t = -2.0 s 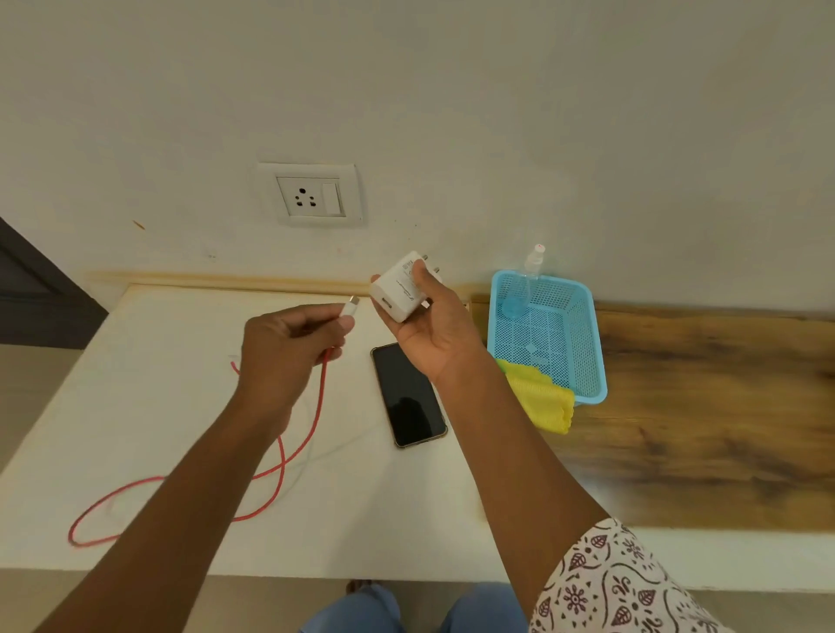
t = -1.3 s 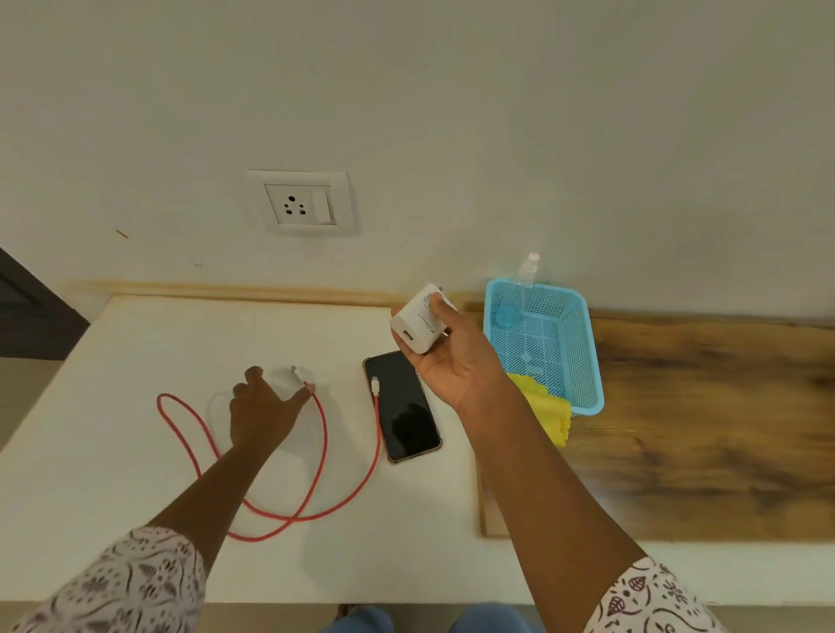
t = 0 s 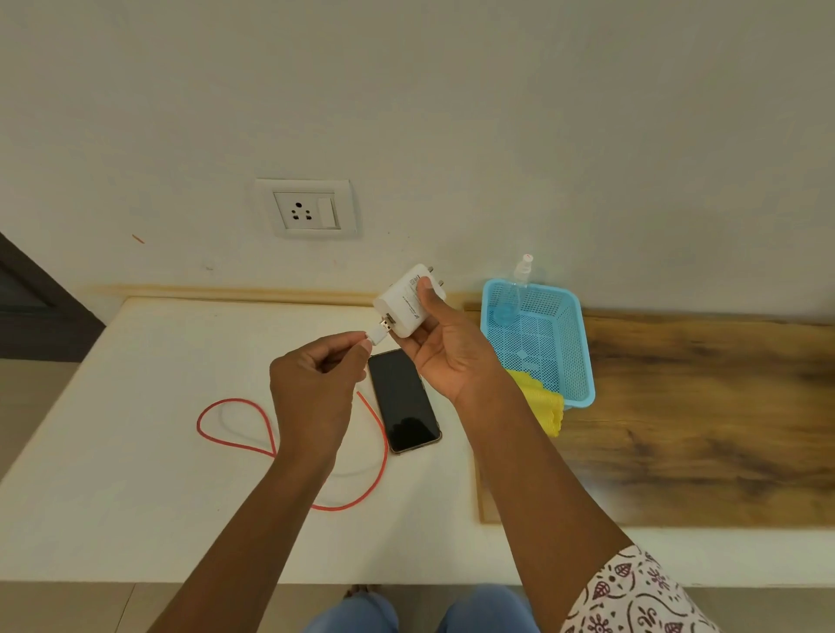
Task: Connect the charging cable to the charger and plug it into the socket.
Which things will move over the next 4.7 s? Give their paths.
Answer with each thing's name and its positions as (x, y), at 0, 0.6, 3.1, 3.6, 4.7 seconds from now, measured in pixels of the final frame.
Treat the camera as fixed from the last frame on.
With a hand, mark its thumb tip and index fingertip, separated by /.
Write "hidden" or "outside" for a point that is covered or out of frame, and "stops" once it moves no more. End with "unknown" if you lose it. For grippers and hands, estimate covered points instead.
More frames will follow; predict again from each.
white charger adapter: (408, 299) (407, 303) (518, 280) (349, 296) (293, 230)
red charging cable: (241, 446) (243, 445) (310, 450) (393, 439) (340, 439)
left hand: (361, 338)/(358, 325) (366, 340)/(361, 328) (191, 338)/(198, 334) (366, 381)/(374, 400) (313, 411)/(330, 418)
right hand: (417, 287)/(409, 289) (413, 293)/(402, 292) (519, 264)/(511, 269) (339, 299)/(339, 291) (290, 229)/(305, 229)

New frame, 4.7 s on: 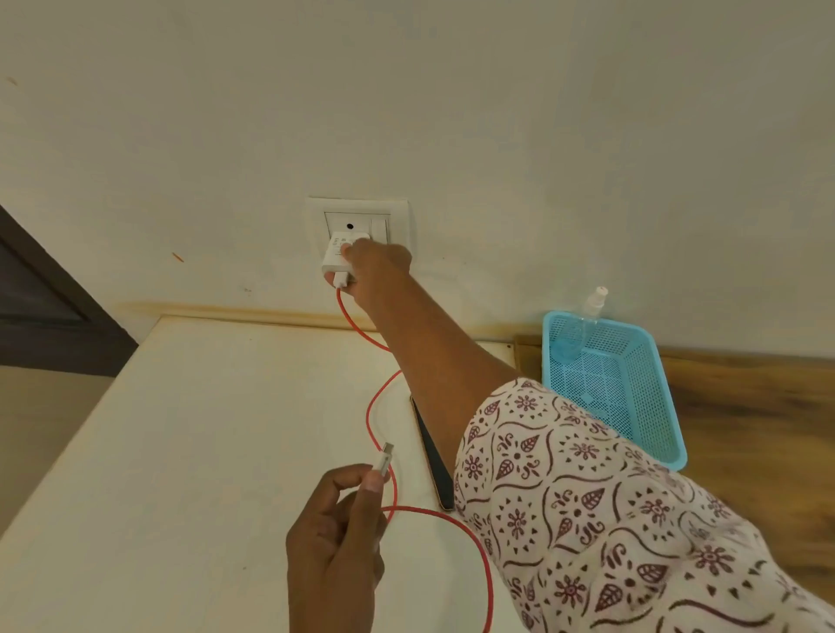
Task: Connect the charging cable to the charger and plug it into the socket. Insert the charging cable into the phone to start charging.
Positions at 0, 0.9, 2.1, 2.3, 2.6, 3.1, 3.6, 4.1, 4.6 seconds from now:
red charging cable: (394, 502) (406, 506) (292, 549) (325, 517) (333, 462) (320, 517) stops
left hand: (370, 474)/(391, 485) (372, 442)/(404, 453) (344, 603)/(317, 618) (366, 520)/(355, 568) (359, 495)/(352, 489) (461, 529)/(437, 473) (451, 496)/(435, 454) (460, 489)/(437, 457) (451, 489)/(437, 465)
right hand: (340, 252)/(354, 252) (444, 432)/(421, 448) (517, 502)/(505, 512) (502, 515)/(496, 514) (496, 511)/(500, 498) (475, 538)/(480, 542) (473, 532)/(478, 538) (478, 530)/(483, 532) (477, 508)/(481, 512)

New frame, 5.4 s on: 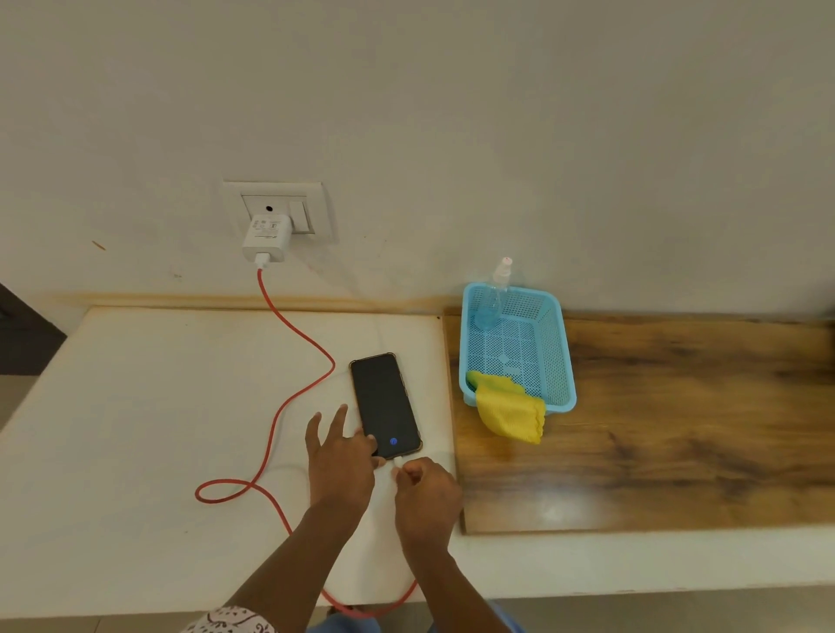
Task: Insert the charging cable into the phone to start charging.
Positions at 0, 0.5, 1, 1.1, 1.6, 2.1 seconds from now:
left hand: (376, 454)/(370, 426) (380, 433)/(368, 402) (358, 247)/(293, 222) (358, 250)/(295, 220) (373, 254)/(304, 226) (368, 354)/(362, 340)
right hand: (402, 460)/(404, 465) (395, 458)/(403, 469) (425, 443)/(422, 464) (427, 443)/(422, 461) (425, 449)/(420, 464) (429, 456)/(422, 464)

